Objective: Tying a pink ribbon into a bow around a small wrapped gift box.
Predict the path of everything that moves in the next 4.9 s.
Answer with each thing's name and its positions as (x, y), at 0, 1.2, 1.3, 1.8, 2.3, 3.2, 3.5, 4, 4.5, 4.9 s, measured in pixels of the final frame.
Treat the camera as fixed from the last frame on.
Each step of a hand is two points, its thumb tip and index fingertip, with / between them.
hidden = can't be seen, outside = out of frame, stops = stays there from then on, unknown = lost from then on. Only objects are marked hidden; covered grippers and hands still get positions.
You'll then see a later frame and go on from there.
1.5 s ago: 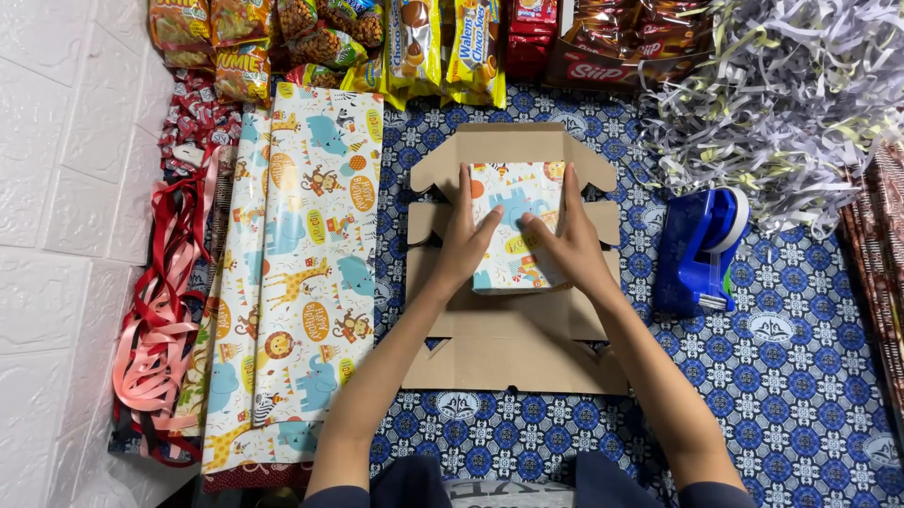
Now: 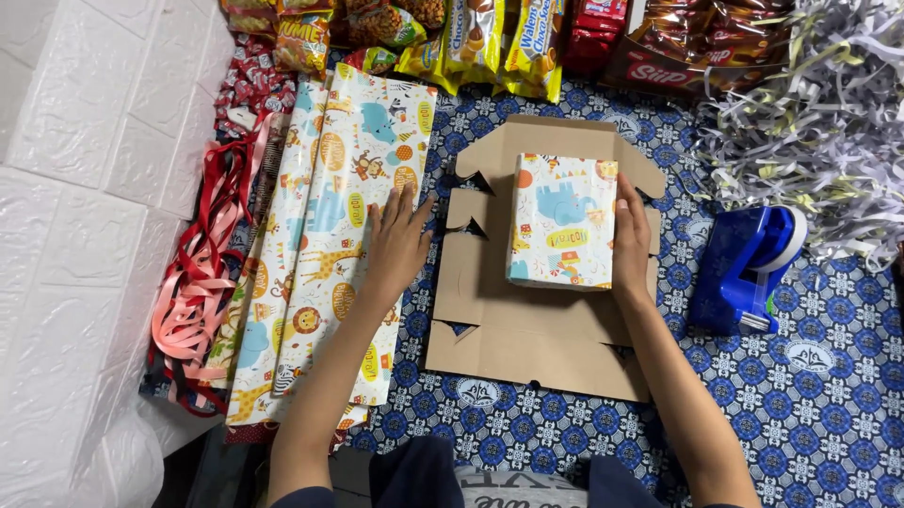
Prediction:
pink ribbon: hidden (209, 194) (209, 177) (105, 173) (312, 200) (666, 247) (571, 283) (546, 264) (563, 254) (578, 160)
left hand: (429, 231)/(432, 198) (204, 197)/(202, 207) (190, 186)/(195, 196) outside/(21, 53) unknown
right hand: (621, 207)/(620, 176) (620, 217)/(612, 191) (620, 217)/(612, 190) (619, 215)/(613, 195) (653, 214)/(651, 187) (806, 223)/(785, 207) (737, 238)/(814, 185) (589, 294)/(609, 263) (630, 272)/(627, 253) (651, 180)/(642, 172)

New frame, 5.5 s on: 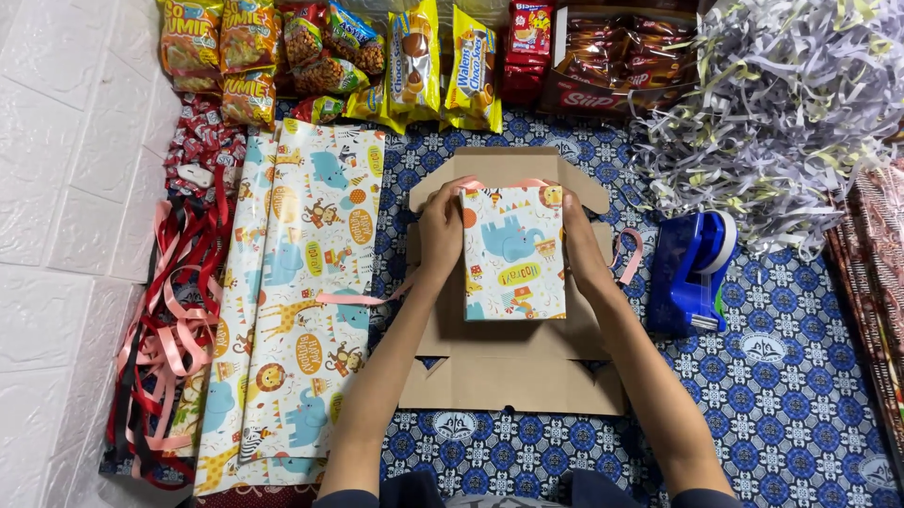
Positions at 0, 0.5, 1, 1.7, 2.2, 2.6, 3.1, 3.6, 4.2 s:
small gift box wrapped in animal-print paper: (514, 253) (534, 251) (502, 246) (505, 264) (492, 260) (513, 287) (502, 302) stops
pink ribbon: (511, 183) (381, 287) (372, 288) (578, 252) (563, 252) (575, 272) (570, 277) (564, 280) (564, 284)
left hand: (456, 195)/(474, 175) (474, 226)/(489, 223) (479, 246)/(472, 266) (481, 248)/(467, 284) (460, 257)/(466, 263) (486, 268)/(463, 298) (448, 283)/(429, 302) (413, 274)/(407, 294) (327, 261)/(341, 272)
right hand: (563, 199)/(540, 185) (574, 201)/(565, 193) (561, 242)/(552, 259) (600, 244)/(603, 250) (608, 250)/(604, 264) (600, 258)/(596, 280) (600, 262)/(600, 282) (606, 275)/(633, 300) (682, 276)/(691, 303)

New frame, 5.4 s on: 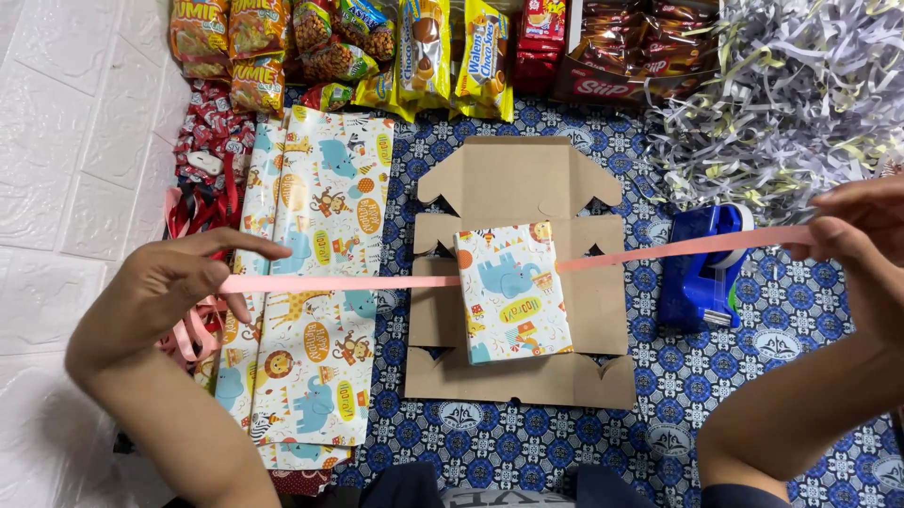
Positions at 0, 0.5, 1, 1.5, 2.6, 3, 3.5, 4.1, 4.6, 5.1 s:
pink ribbon: (569, 265) (562, 261) (563, 279) (526, 255) (523, 232) (528, 244) (536, 250) (514, 277) stops
left hand: (222, 272)/(246, 321) (320, 242)/(398, 239) (456, 317)/(469, 286) (510, 260)/(512, 245) (510, 219)/(520, 226) (523, 244)/(526, 253) (435, 246)/(438, 248) (342, 291)/(336, 302) (457, 283)/(456, 252) (473, 273)/(468, 273)
right hand: (812, 222)/(815, 197) (628, 224)/(617, 213) (733, 335)/(669, 319) (554, 266)/(553, 233) (528, 252)/(529, 232) (550, 243)/(529, 232) (654, 237)/(655, 228) (703, 275)/(713, 267) (566, 277)/(573, 254) (565, 273)/(562, 268)

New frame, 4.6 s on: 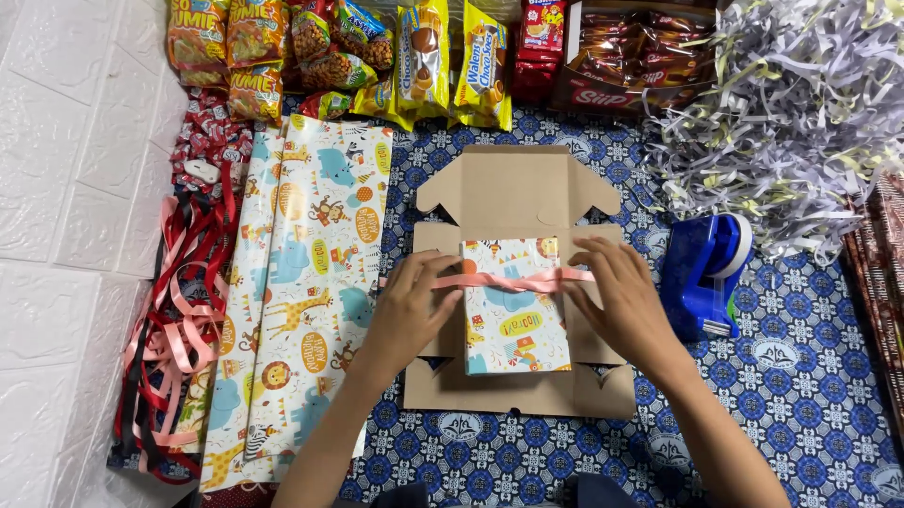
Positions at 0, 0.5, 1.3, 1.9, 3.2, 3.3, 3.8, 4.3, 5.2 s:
small gift box wrapped in animal-print paper: (516, 306) (516, 306) (516, 306) (516, 306) (517, 306) (520, 292) (519, 277) stops
pink ribbon: (514, 282) (514, 283) (515, 292) (517, 292) (520, 289) (524, 278) (521, 264) (523, 262) (525, 270)
left hand: (457, 292)/(455, 261) (472, 282)/(468, 282) (498, 293)/(496, 295) (503, 299)/(507, 298) (508, 284)/(496, 292) (512, 272)/(498, 280) (515, 265)/(503, 269) stops
right hand: (565, 287)/(573, 263) (564, 282)/(562, 277) (536, 293)/(552, 296) (543, 306)/(537, 297) (546, 289)/(550, 297) (550, 278)/(551, 287) (549, 269)/(545, 270) (539, 267)/(547, 272) (550, 272)/(549, 283)

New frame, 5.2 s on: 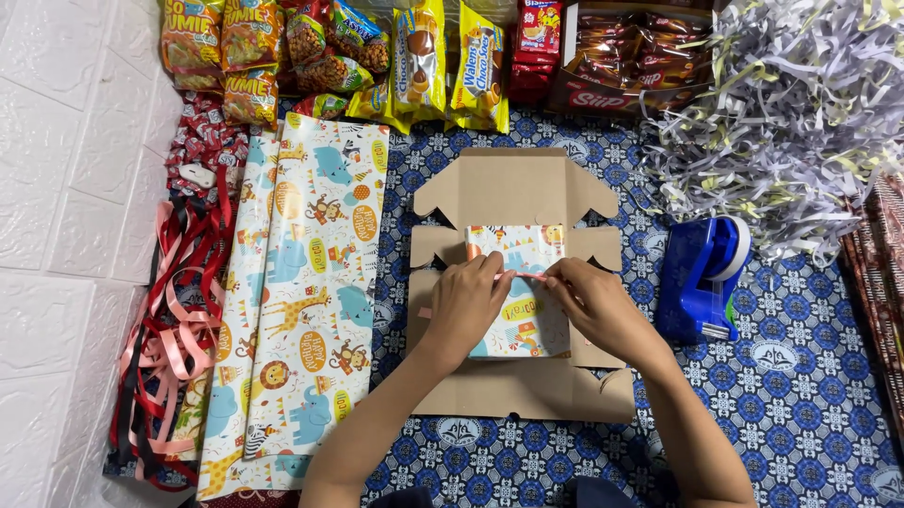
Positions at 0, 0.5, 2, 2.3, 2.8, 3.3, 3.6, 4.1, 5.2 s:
left hand: (513, 271)/(499, 279) (509, 273)/(494, 281) (506, 266)/(525, 266) (504, 271)/(536, 243) (518, 264)/(511, 259) (510, 255)/(503, 258) (507, 251)/(502, 258) (511, 258)/(503, 265) (515, 267)/(503, 269)
right hand: (548, 278)/(546, 288) (528, 276)/(525, 283) (534, 280)/(518, 271) (528, 276)/(537, 251) (521, 270)/(522, 262) (525, 270)/(519, 263) (520, 277)/(513, 272) (520, 283)/(512, 271) (536, 264)/(531, 263)

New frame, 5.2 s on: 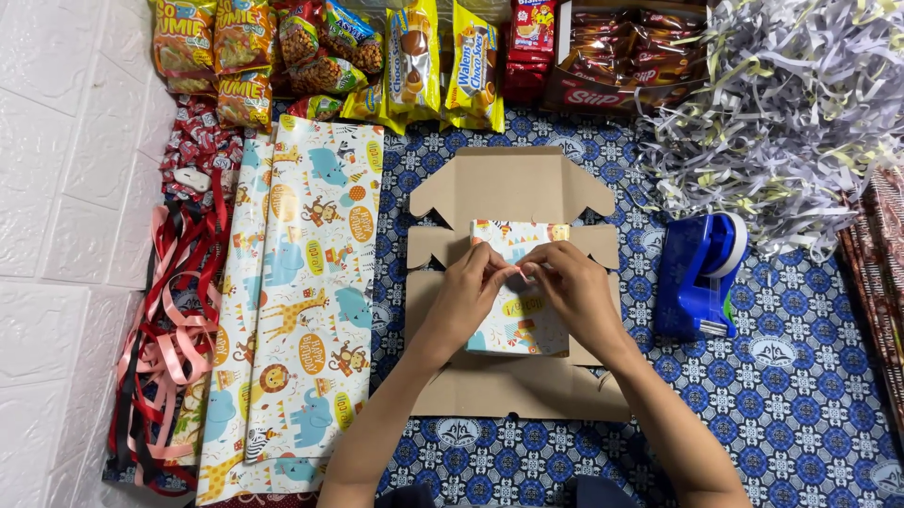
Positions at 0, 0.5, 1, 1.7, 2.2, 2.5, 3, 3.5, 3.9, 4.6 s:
left hand: (511, 267)/(499, 269) (494, 261)/(478, 264) (493, 262)/(485, 257) (503, 270)/(505, 264) (504, 285)/(497, 271) (510, 291)/(499, 279) (460, 263)/(452, 260) (496, 276)/(497, 256) (497, 266)/(496, 263) (506, 275)/(498, 279)
right hand: (532, 263)/(527, 263) (559, 254)/(558, 257) (543, 258)/(543, 243) (540, 292)/(530, 278) (556, 281)/(557, 275) (542, 272)/(549, 268) (603, 249)/(610, 250) (550, 272)/(540, 240) (550, 267)/(549, 264) (533, 280)/(544, 280)

